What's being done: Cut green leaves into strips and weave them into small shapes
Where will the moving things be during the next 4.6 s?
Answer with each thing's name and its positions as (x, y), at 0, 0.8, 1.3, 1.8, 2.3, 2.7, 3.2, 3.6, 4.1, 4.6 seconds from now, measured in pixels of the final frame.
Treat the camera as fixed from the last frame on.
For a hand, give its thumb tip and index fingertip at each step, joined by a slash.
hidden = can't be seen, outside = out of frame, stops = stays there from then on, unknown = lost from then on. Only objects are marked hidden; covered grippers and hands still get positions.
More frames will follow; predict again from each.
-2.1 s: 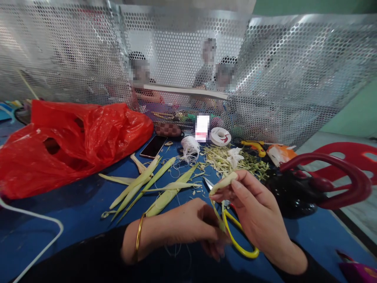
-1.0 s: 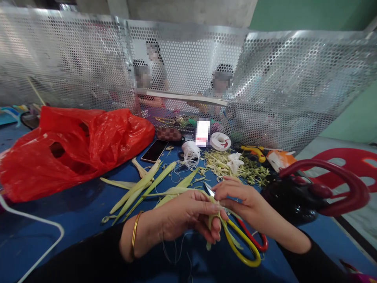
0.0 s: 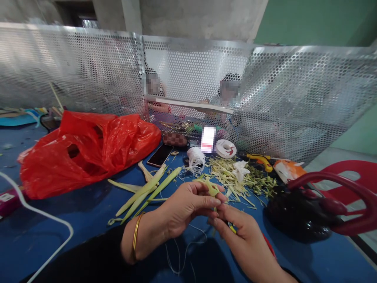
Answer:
pale green woven leaf strip: (211, 191) (208, 189) (214, 200) (214, 198) (212, 200) (217, 202) (228, 216) (225, 216) (222, 222) (223, 224)
left hand: (224, 203)/(221, 194) (219, 187)/(216, 185) (226, 203)/(227, 202) (223, 202)/(219, 203) (222, 205)/(214, 208) (223, 202)/(218, 209) (233, 218)/(227, 236) (236, 225)/(224, 241) (238, 240)/(231, 251) (231, 231)/(229, 240)
right hand: (211, 217)/(211, 229) (212, 246)/(231, 268) (225, 206)/(223, 209) (237, 201)/(230, 201) (240, 201)/(230, 204) (229, 202)/(226, 215) (227, 198)/(231, 210) (222, 205)/(229, 216) (223, 203)/(230, 215) (226, 201)/(221, 201)

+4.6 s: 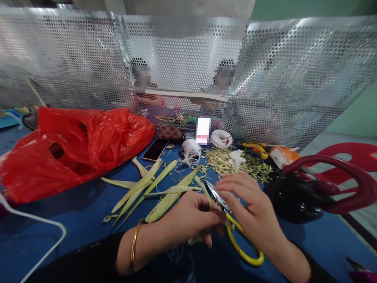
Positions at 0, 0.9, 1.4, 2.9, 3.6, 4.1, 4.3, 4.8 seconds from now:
pale green woven leaf strip: (217, 214) (218, 208) (209, 198) (210, 202) (219, 208) (218, 212) (216, 210) (219, 215)
left hand: (225, 220)/(224, 228) (229, 224)/(228, 237) (216, 189)/(218, 197) (216, 189)/(217, 208) (230, 214)/(215, 230) (218, 212)/(226, 219) (215, 219)/(222, 230) (225, 220)/(223, 243)
right hand: (220, 191)/(215, 192) (217, 195)/(214, 199) (215, 195)/(216, 208) (215, 192)/(217, 212) (215, 196)/(223, 205) (229, 181)/(227, 181) (213, 198)/(210, 204) (213, 200)/(217, 207)

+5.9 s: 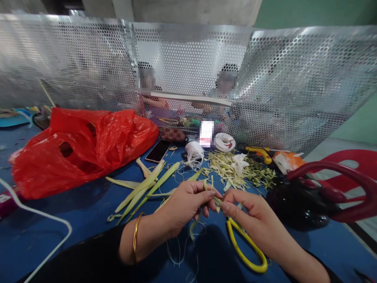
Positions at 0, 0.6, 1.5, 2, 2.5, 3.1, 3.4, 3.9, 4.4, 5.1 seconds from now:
pale green woven leaf strip: (216, 201) (217, 206) (220, 202) (217, 198) (213, 195) (212, 190) (211, 189) (209, 191) (218, 204) (219, 214)
left hand: (218, 193)/(219, 199) (218, 193)/(224, 202) (221, 197)/(220, 205) (217, 191)/(217, 193) (216, 192)/(216, 194) (215, 186)/(213, 192) (213, 180)/(216, 187) (214, 189)/(212, 192) (227, 210)/(224, 216) (228, 213)/(218, 220)
right hand: (220, 202)/(229, 219) (217, 198)/(220, 207) (220, 197)/(220, 205) (222, 194)/(221, 197) (221, 195)/(225, 211) (223, 198)/(227, 211) (225, 193)/(230, 211) (218, 204)/(227, 219) (217, 196)/(214, 194) (222, 199)/(224, 207)

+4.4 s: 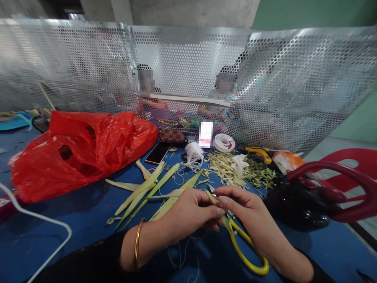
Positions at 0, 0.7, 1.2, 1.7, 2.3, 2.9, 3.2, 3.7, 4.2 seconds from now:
pale green woven leaf strip: (218, 206) (219, 216) (215, 203) (213, 200) (221, 233) (211, 215) (207, 200) (208, 201) (215, 212)
left hand: (227, 212)/(224, 217) (229, 214)/(218, 222) (217, 187)/(222, 203) (219, 196)/(216, 200) (232, 222)/(227, 236) (223, 200)/(217, 210) (218, 192)/(218, 199) (220, 193)/(218, 201) (225, 199)/(221, 208)
right hand: (217, 198)/(214, 195) (222, 200)/(225, 208) (234, 184)/(229, 194) (216, 205)/(222, 221) (212, 202)/(212, 218) (218, 226)/(206, 226) (215, 237)/(201, 229) (213, 230)/(197, 217) (218, 213)/(211, 215)

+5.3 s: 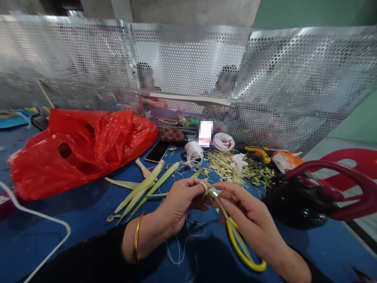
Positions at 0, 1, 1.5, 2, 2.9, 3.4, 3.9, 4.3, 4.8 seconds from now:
pale green woven leaf strip: (210, 193) (213, 199) (216, 198) (220, 205) (212, 198) (215, 202) (217, 206) (213, 197) (212, 197)
left hand: (211, 188)/(209, 190) (216, 188)/(215, 195) (218, 193)/(221, 198) (225, 200)/(222, 213) (215, 200)/(216, 204) (218, 204)/(217, 208) (220, 208)/(219, 212) (216, 201)/(216, 204) (217, 198)/(213, 203)
right hand: (221, 199)/(213, 193) (223, 204)/(215, 201) (224, 196)/(220, 202) (222, 193)/(226, 205) (225, 198)/(219, 193) (224, 202)/(226, 207) (243, 187)/(235, 186) (238, 194)/(225, 193) (243, 191)/(229, 190)

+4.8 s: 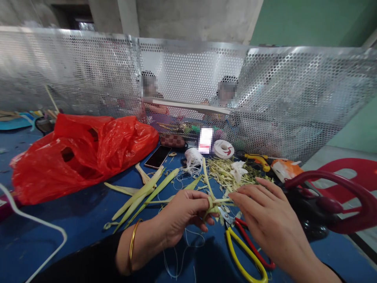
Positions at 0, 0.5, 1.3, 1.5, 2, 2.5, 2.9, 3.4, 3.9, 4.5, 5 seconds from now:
pale green woven leaf strip: (213, 205) (212, 205) (214, 217) (215, 225) (227, 233) (220, 218) (222, 220) (223, 224) (209, 195) (211, 195) (210, 192)
left hand: (218, 207)/(213, 212) (215, 208)/(218, 210) (223, 227)/(225, 231) (218, 235)/(223, 239) (224, 242)/(216, 252) (224, 222)/(226, 225) (224, 225)/(229, 229) (228, 217)/(228, 232) (210, 187)/(215, 197) (223, 204)/(222, 204) (221, 199)/(216, 195)
right hand: (243, 200)/(229, 199) (237, 206)/(221, 204) (219, 216)/(214, 213) (216, 220)/(218, 231) (235, 223)/(230, 221) (240, 193)/(237, 197) (222, 202)/(225, 209) (220, 200)/(224, 211) (217, 216)/(214, 224) (208, 218)/(209, 232) (223, 212)/(222, 219)

